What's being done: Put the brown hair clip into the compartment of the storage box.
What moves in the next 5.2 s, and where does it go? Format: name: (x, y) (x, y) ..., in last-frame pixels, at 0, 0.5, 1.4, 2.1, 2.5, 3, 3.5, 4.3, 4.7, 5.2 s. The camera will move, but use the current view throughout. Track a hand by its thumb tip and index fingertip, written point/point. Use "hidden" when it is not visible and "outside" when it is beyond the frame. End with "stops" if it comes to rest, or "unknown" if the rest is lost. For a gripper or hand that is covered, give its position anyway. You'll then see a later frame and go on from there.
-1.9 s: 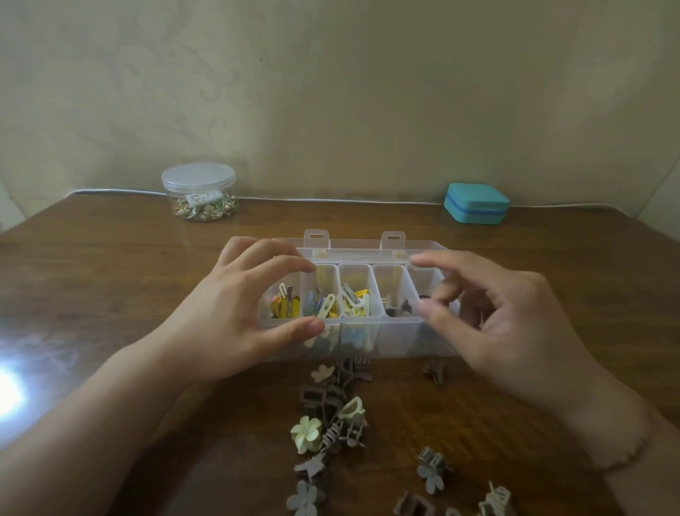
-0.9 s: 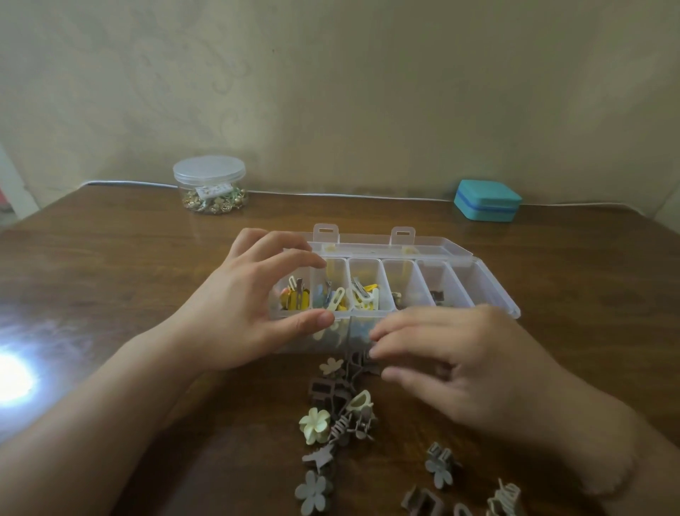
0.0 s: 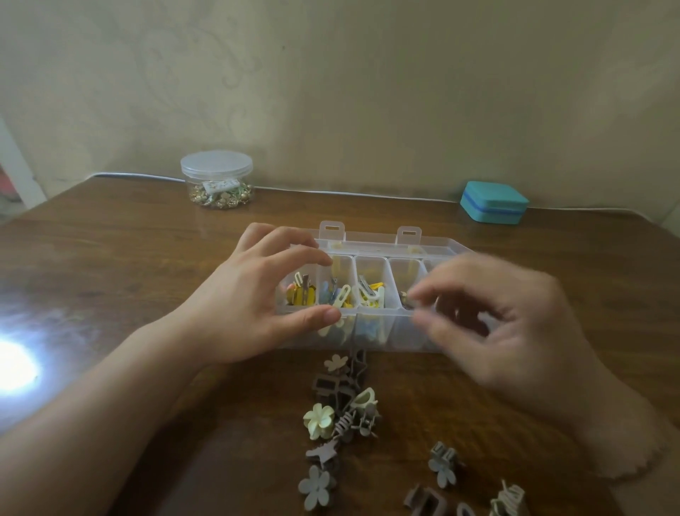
cream loop hair clip: (364, 399) (364, 399) (416, 385) (408, 306) (408, 306) (408, 306) (408, 306) hidden hidden hidden
gray-brown square hair clip: (358, 368) (358, 368) (358, 368) (357, 369) (430, 258) (410, 296) hidden hidden hidden hidden
dark loop hair clip: (360, 355) (360, 355) (360, 355) (360, 355) (360, 355) (371, 366) (411, 297) (411, 297) (411, 297) hidden
small beige flower hair clip: (336, 364) (336, 364) (336, 364) (336, 364) (336, 364) (336, 364) (336, 364) (465, 248) (441, 286) (441, 286)
small gray flower hair clip: (444, 464) (444, 464) (444, 464) (444, 464) (444, 464) (444, 464) (444, 464) (444, 464) (444, 464) (431, 271)
right hand: (411, 316)/(405, 301) (376, 411)/(367, 402) (396, 398)/(375, 364) (370, 391)/(341, 376) (429, 281)/(434, 256) (383, 386)/(345, 357) (423, 289)/(420, 263) (459, 265)/(463, 250) (425, 391)/(410, 368) (430, 290)/(429, 269)

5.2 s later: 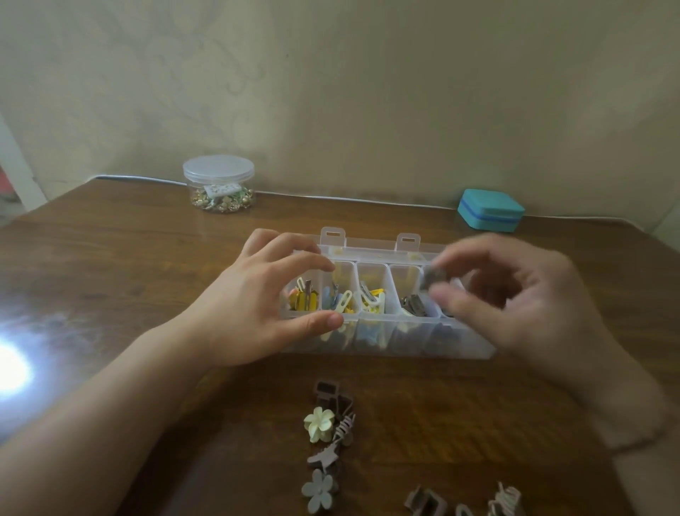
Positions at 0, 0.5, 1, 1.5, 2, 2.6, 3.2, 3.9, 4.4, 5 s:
small gray flower hair clip: (432, 279) (406, 296) hidden hidden hidden hidden hidden hidden hidden hidden
dark brown claw hair clip: (344, 404) (344, 404) (442, 323) hidden hidden hidden hidden hidden hidden hidden
brown rectangular hair clip: (425, 504) (425, 504) (425, 504) (425, 504) (484, 282) hidden hidden hidden hidden hidden
beige spiral hair clip: (507, 498) (507, 498) (507, 498) (507, 498) (507, 498) (509, 511) hidden hidden hidden hidden
tan flower hair clip: hidden hidden hidden hidden outside outside outside (556, 372) (495, 323) (495, 323)
pale green flower hair clip: outside outside outside outside outside outside outside outside outside (506, 513)
right hand: (431, 298)/(431, 277) (375, 422)/(326, 380) (438, 333)/(433, 319) (439, 456)/(404, 427) (485, 299)/(473, 270) outside/(468, 495) (522, 252)/(521, 247) (547, 382)/(536, 359) outside/(497, 470) outside/(455, 496)

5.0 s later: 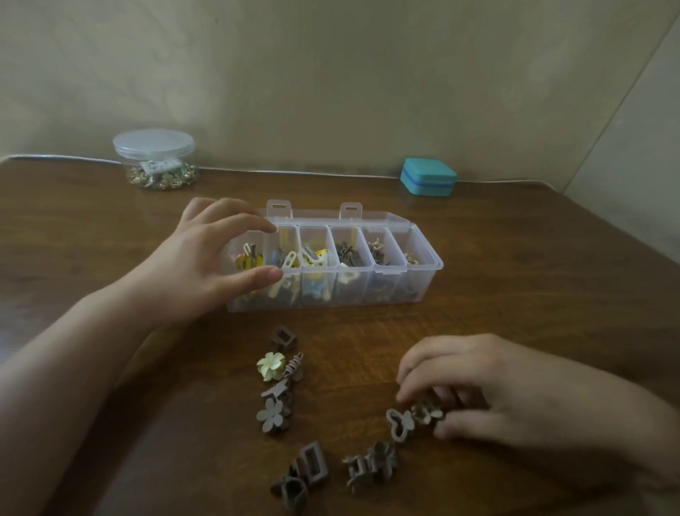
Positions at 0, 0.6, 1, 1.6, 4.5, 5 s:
pale green flower hair clip: (427, 411) (426, 253) hidden hidden hidden hidden
mauve heart hair clip: (399, 423) (399, 423) (402, 384) hidden hidden hidden
right hand: (424, 432)/(384, 400) (419, 267)/(411, 239) (407, 388)/(392, 370) (378, 440)/(359, 384) (312, 387)/(293, 374) (331, 301)/(323, 279)

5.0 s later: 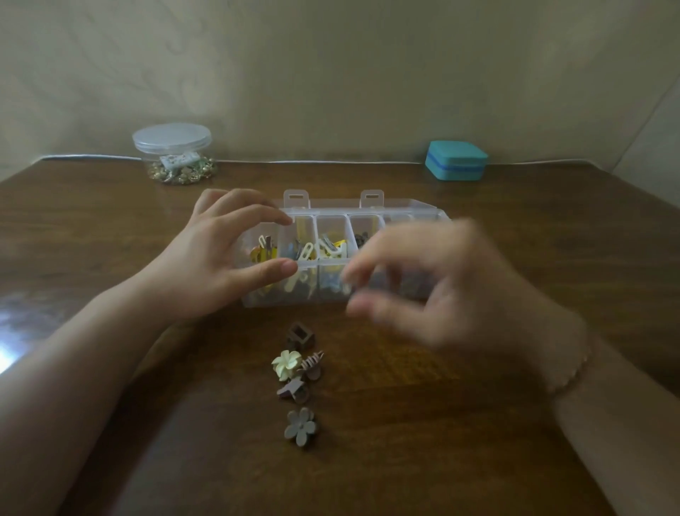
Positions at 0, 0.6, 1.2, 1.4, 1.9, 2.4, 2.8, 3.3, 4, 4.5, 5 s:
mauve spiral hair clip: (311, 364) (311, 364) (310, 369) (331, 325) (432, 226) (432, 226) (432, 226) hidden hidden hidden hidden
dark brown square hair clip: (300, 336) (300, 336) (300, 336) (300, 336) (300, 336) (300, 336) (303, 337) (363, 231) stops
cream flower hair clip: (286, 365) (286, 365) (286, 365) (286, 365) (286, 365) (286, 365) (286, 365) (286, 365) (367, 244) stops
left hand: (295, 260)/(295, 220) (295, 260)/(296, 220) (295, 261)/(294, 220) (295, 260)/(295, 220) (295, 260)/(295, 219) (293, 259)/(295, 220) (294, 260)/(294, 221) (295, 260)/(295, 221) (293, 260)/(295, 220) (293, 259)/(294, 220) (280, 231)/(290, 206)
right hand: (348, 296)/(339, 272) (420, 194)/(431, 189) (313, 376)/(286, 353) (338, 327)/(317, 310) (438, 170)/(433, 207) (336, 302)/(300, 284) (324, 331)/(288, 317) (387, 213)/(377, 207) (371, 233)/(372, 219) (304, 394)/(285, 393) (454, 161)/(442, 162)

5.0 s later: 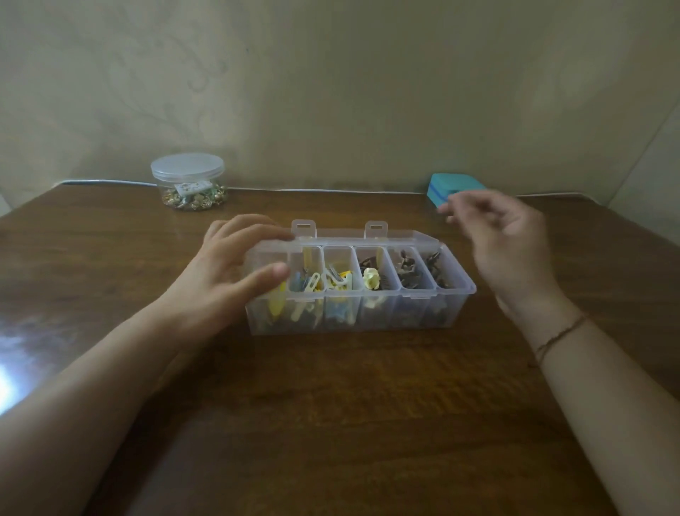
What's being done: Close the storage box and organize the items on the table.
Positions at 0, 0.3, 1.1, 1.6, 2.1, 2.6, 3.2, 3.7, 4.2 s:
clear storage box with yellow handle: (357, 287) (357, 287) (357, 286) (358, 264) (350, 246) (349, 232) (340, 211) (329, 196) (321, 177)
left hand: (291, 265)/(299, 239) (230, 201)/(259, 224) (309, 316)/(262, 276) (311, 284)/(294, 250) (303, 271)/(294, 240) (333, 227)/(312, 200) (348, 219)/(322, 206) (287, 197)/(288, 165) (258, 195)/(235, 140)
right hand: (454, 200)/(444, 201) (465, 208)/(431, 226) (403, 330)/(410, 269) (402, 287)/(415, 250) (393, 269)/(410, 256) (370, 214)/(365, 189) (336, 244)/(311, 253) (379, 216)/(361, 183) (352, 197)/(363, 151)

